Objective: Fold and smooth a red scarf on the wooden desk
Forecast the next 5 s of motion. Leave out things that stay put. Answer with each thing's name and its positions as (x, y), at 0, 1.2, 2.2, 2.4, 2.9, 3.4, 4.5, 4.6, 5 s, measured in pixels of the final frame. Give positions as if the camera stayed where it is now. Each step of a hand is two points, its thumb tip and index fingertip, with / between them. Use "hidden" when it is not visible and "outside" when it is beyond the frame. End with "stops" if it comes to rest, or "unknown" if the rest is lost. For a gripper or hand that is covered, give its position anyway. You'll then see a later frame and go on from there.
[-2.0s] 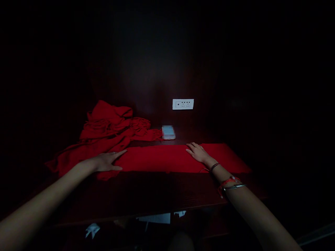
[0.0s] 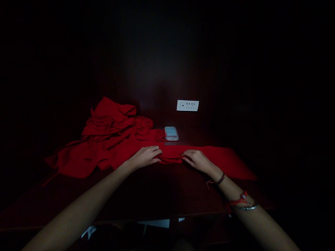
left hand: (159, 158)/(161, 155) (160, 161)/(168, 159) (189, 168)/(196, 164) (188, 165)/(196, 162) (193, 168)/(201, 165) (193, 168)/(200, 165) (200, 172)/(202, 168) (199, 172)/(201, 168) (202, 175)/(201, 167)
right hand: (184, 158)/(182, 158) (201, 165)/(198, 164) (216, 172)/(214, 174) (215, 177)/(211, 173) (218, 173)/(214, 173) (218, 173)/(214, 168) (220, 173)/(217, 173) (221, 173)/(217, 172) (230, 172)/(225, 168)

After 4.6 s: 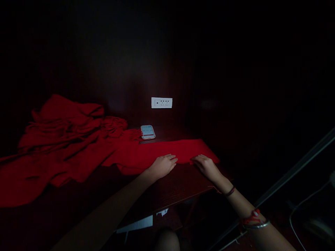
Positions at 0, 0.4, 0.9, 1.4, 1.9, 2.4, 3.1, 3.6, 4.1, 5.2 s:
red scarf: (138, 156) (138, 156) (139, 157) (144, 159) (142, 160) (141, 157) (136, 153) (130, 149) (134, 158) (137, 157)
left hand: (175, 164)/(178, 160) (178, 166)/(178, 160) (176, 164)/(177, 159) (164, 153)/(163, 146) (149, 148)/(145, 145) (125, 144)/(119, 144) (103, 132)/(101, 133) (64, 126)/(43, 127) (100, 136)/(95, 134) (162, 155)/(161, 148)
right hand: (194, 162)/(191, 161) (201, 159)/(197, 156) (202, 154)/(201, 150) (181, 147)/(183, 141) stops

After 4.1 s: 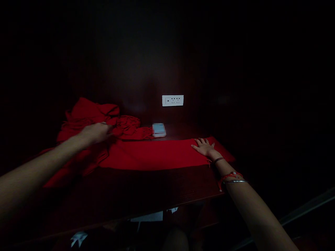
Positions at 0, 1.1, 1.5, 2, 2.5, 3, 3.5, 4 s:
left hand: (115, 133)/(111, 131) (172, 154)/(171, 146) (169, 153)/(168, 146) (163, 151)/(162, 144) (162, 150)/(161, 144) (160, 148)/(158, 143) (147, 138)/(149, 137) (146, 139)/(148, 138)

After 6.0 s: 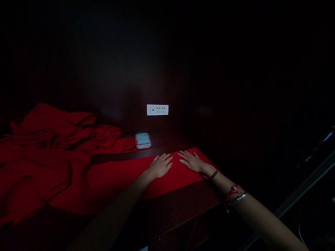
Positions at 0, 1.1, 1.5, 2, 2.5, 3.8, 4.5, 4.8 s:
right hand: (181, 160)/(178, 153) (185, 155)/(185, 150) (188, 158)/(186, 152) (191, 165)/(189, 156) (176, 155)/(177, 150) (175, 159)/(174, 150) (177, 161)/(174, 153) (186, 157)/(186, 151)

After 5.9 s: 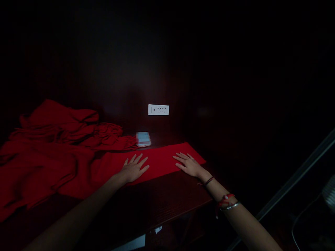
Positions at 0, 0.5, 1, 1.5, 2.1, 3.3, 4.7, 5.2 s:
red scarf: (131, 169) (131, 168) (131, 168) (131, 168) (130, 167) (127, 163) (129, 161) (130, 162)
right hand: (178, 164)/(174, 156) (174, 160)/(172, 152) (156, 159)/(156, 152) (173, 151)/(174, 147) (176, 151)/(176, 146) (168, 174)/(164, 168) (167, 165)/(165, 164) (167, 166)/(165, 164)

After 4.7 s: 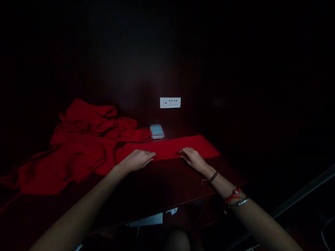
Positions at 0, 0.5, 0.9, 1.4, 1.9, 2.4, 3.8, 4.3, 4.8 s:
red scarf: (146, 151) (147, 152) (147, 151) (147, 152) (147, 153) (146, 153) (148, 157) stops
left hand: (153, 159)/(154, 158) (157, 159)/(160, 157) (154, 158)/(157, 158) (160, 158)/(159, 159) (159, 158)/(157, 160) (161, 159)/(162, 158) (163, 148)/(167, 143) (168, 148)/(171, 142) unknown
right hand: (181, 156)/(179, 155) (181, 156)/(179, 155) (181, 155)/(181, 156) (174, 161)/(172, 157) (173, 160)/(173, 156) (174, 155)/(173, 156) (171, 164)/(170, 165) (171, 164)/(171, 165) (177, 162)/(172, 162)

